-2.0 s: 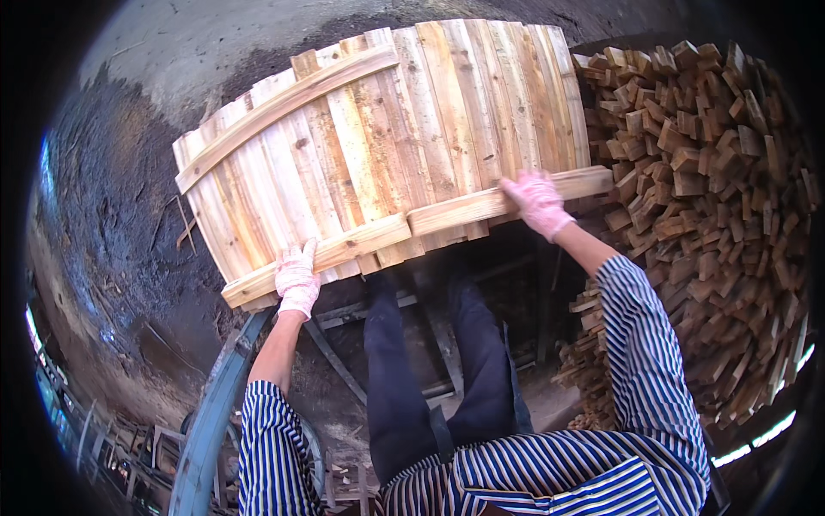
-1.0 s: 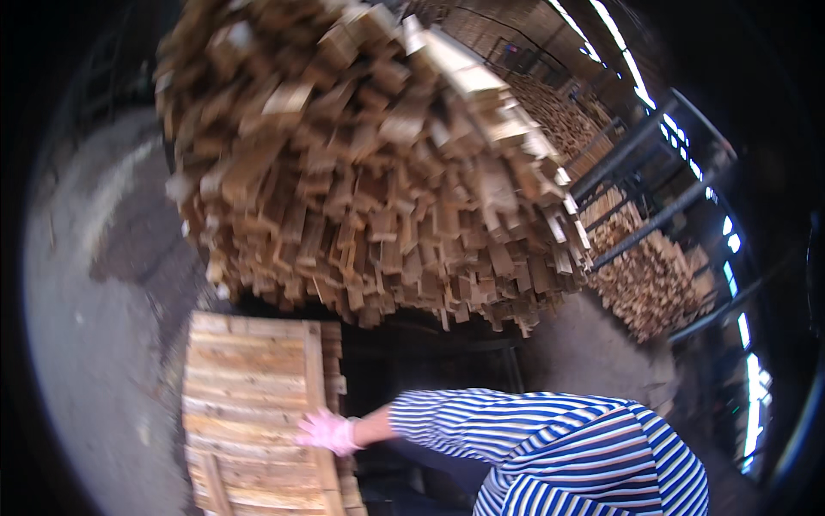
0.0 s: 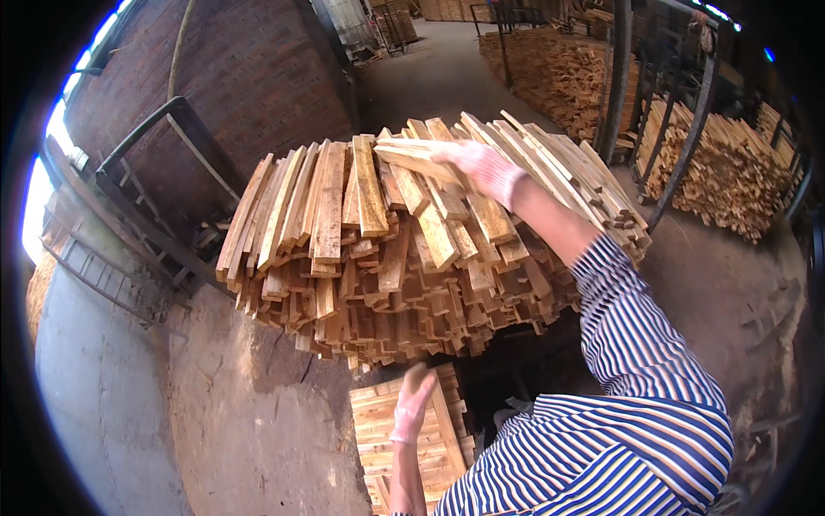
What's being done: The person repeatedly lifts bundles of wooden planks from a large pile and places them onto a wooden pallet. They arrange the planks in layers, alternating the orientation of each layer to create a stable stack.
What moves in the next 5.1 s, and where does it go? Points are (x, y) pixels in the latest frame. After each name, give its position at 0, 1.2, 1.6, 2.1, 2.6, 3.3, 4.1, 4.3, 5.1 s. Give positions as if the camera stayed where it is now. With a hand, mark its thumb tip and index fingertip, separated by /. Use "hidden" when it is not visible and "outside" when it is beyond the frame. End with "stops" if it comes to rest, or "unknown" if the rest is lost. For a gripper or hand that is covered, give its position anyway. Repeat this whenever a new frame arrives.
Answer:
pair of wooden planks: (423, 159) (293, 428) (297, 443) (319, 473) (300, 457) (383, 508) outside outside outside
pair of yellowish wooden planks: (369, 184) (355, 181) (339, 198) (335, 214) (313, 423) (395, 491) (414, 455) (419, 448) (381, 449)
left hand: (432, 377)/(426, 364) (345, 453)/(322, 440) (337, 462)/(322, 446) (345, 486)/(346, 471) (319, 478)/(320, 452) (407, 501)/(397, 494) outside outside outside
right hand: (434, 166)/(431, 169) (351, 203)/(360, 180) (327, 240)/(333, 213) (317, 268)/(344, 221) (439, 478)/(398, 437) (414, 502)/(388, 487) (420, 441)/(406, 447) (424, 436)/(410, 442) (381, 441)/(376, 449)

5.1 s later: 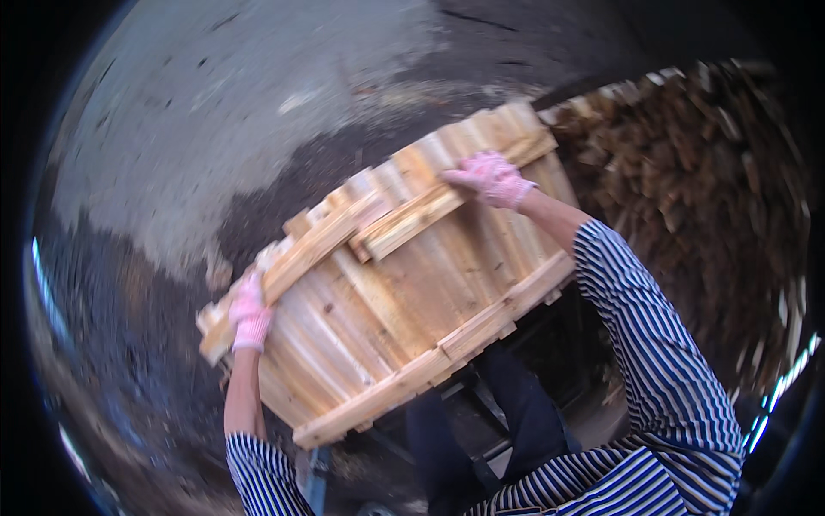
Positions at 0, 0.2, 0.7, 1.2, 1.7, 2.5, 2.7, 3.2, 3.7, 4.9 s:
pair of wooden planks: (286, 273) (288, 275) (256, 281) hidden hidden hidden hidden hidden hidden hidden
pair of yellowish wooden planks: (454, 193) (456, 180) (444, 182) (459, 174) stops
bundle of wooden planks: hidden hidden hidden hidden hidden hidden (804, 293) hidden (781, 375) (335, 317)
left hand: (272, 310)/(255, 274) (272, 315)/(255, 282) (261, 315)/(234, 273) (367, 310)/(342, 270) (615, 286)/(583, 253) unknown
right hand: (467, 186)/(443, 180) (465, 176)/(442, 174) (466, 206)/(437, 177) (548, 372)/(560, 329) (773, 369)/(792, 363) (810, 285)/(797, 284) (803, 266)/(794, 275) (801, 328)/(782, 312) (733, 353)/(746, 334) (418, 385)/(374, 273)

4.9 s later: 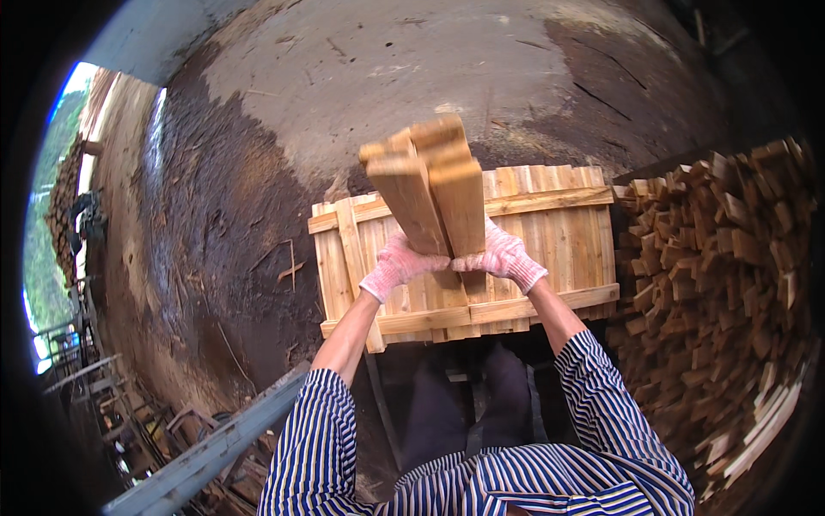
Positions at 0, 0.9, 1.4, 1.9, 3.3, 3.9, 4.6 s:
bundle of wooden planks: (436, 200) (385, 273) stops
bundle of wooden planks: (763, 427) (763, 427) (763, 427) (760, 434) (767, 327) (480, 272) (537, 237)
left hand: (448, 255)/(441, 233) (376, 283)/(373, 263) (613, 351)/(612, 336) (752, 437)/(744, 414) (694, 393)/(705, 317) (454, 266)/(463, 244) (510, 233)/(492, 230)
right hand: (451, 270)/(462, 202) (489, 343)/(518, 331) (705, 478)/(700, 478) (738, 458)/(723, 448) (628, 391)/(678, 352) (482, 290)/(505, 226) (549, 235)/(566, 223)

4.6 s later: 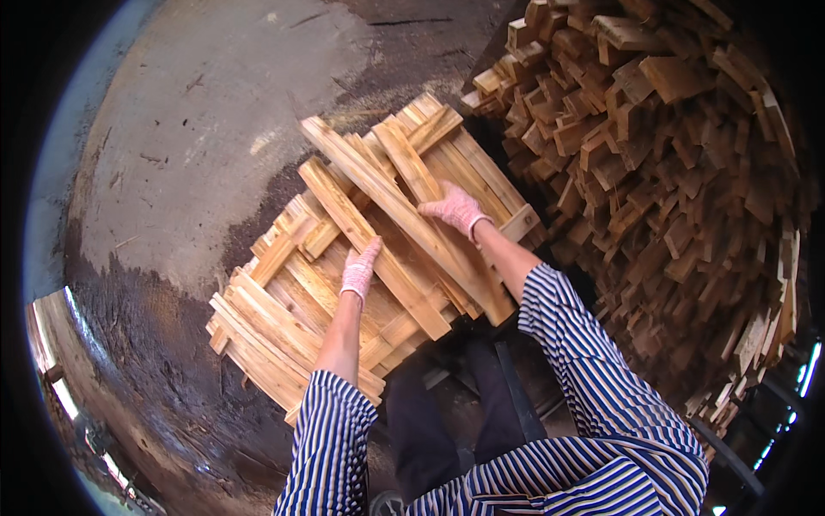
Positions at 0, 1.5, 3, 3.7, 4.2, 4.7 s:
bundle of wide wooden planks: hidden hidden hidden (811, 285) (764, 326) (597, 394)
left hand: (376, 239)/(365, 241) (730, 412)/(725, 336) unknown
right hand: (416, 214)/(433, 184) (589, 423)/(664, 373) unknown

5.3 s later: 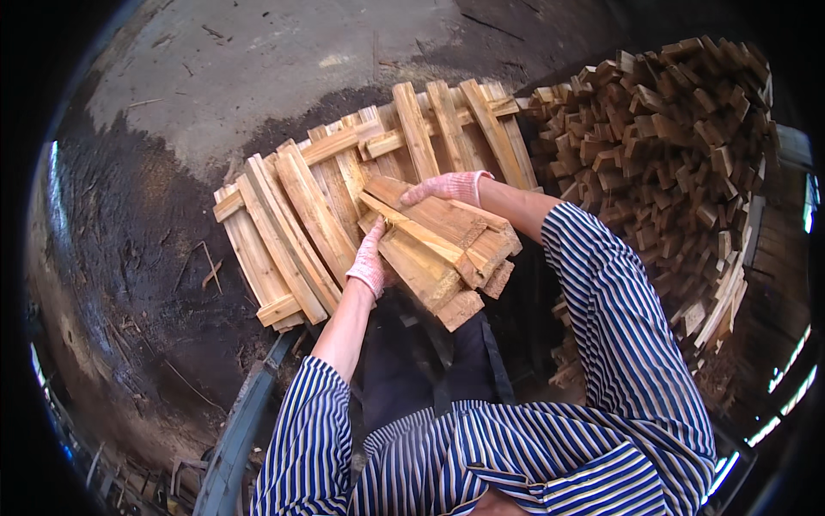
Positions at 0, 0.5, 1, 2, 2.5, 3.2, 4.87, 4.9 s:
bundle of wooden planks: (297, 232) (297, 232) (297, 232) (302, 226) (309, 223) (261, 247) (264, 262) (264, 261)
bundle of wide wooden planks: (436, 245) (433, 213) (434, 180) (427, 179) (451, 175) stops
wooden plank: hidden hidden hidden hidden hidden (341, 210) (390, 184) (388, 189)
pale wooden plank: hidden hidden hidden hidden hidden (323, 214) (368, 188) (368, 188)
left hand: (380, 216)/(399, 225) (428, 215)/(415, 208) (404, 211)/(383, 199) (305, 242)/(284, 238) (304, 235)/(288, 243) (282, 253)/(254, 261) (249, 268)/(237, 265) (249, 267)/(237, 264)
right hand: (401, 209)/(396, 210) (458, 223)/(466, 191) (414, 180)/(428, 149) (386, 197)/(396, 165) (324, 232)/(326, 226) (343, 230)/(357, 197) (381, 194)/(402, 170) (378, 195)/(399, 169)

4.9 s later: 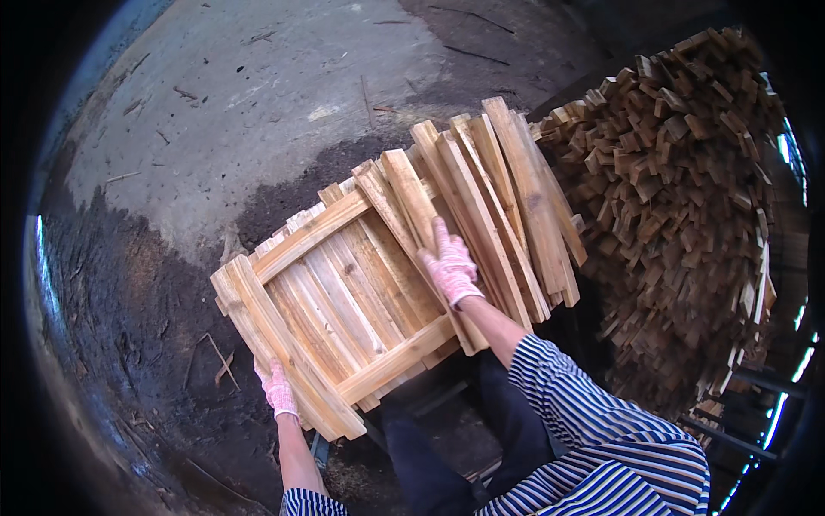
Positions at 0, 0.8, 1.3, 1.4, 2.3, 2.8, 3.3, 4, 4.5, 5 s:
wooden plank: (433, 245) (305, 336) stops
pale wooden plank: (409, 248) (403, 239) (328, 324) stops
yellowish wooden plank: hidden hidden hidden hidden (470, 230) (428, 252) (411, 255) (338, 317) stops
knotty wooden plank: hidden hidden hidden hidden hidden (464, 221) (464, 221) (451, 233) (520, 179) (397, 266)
right hand: (423, 254)/(442, 220) (391, 262)/(399, 224) (334, 311)/(346, 275) (427, 249)/(448, 222) (405, 266)/(425, 225) (417, 277)/(426, 239) (394, 263)/(403, 225) (447, 242)/(447, 211) (521, 204)/(525, 167) (400, 289)/(403, 253)

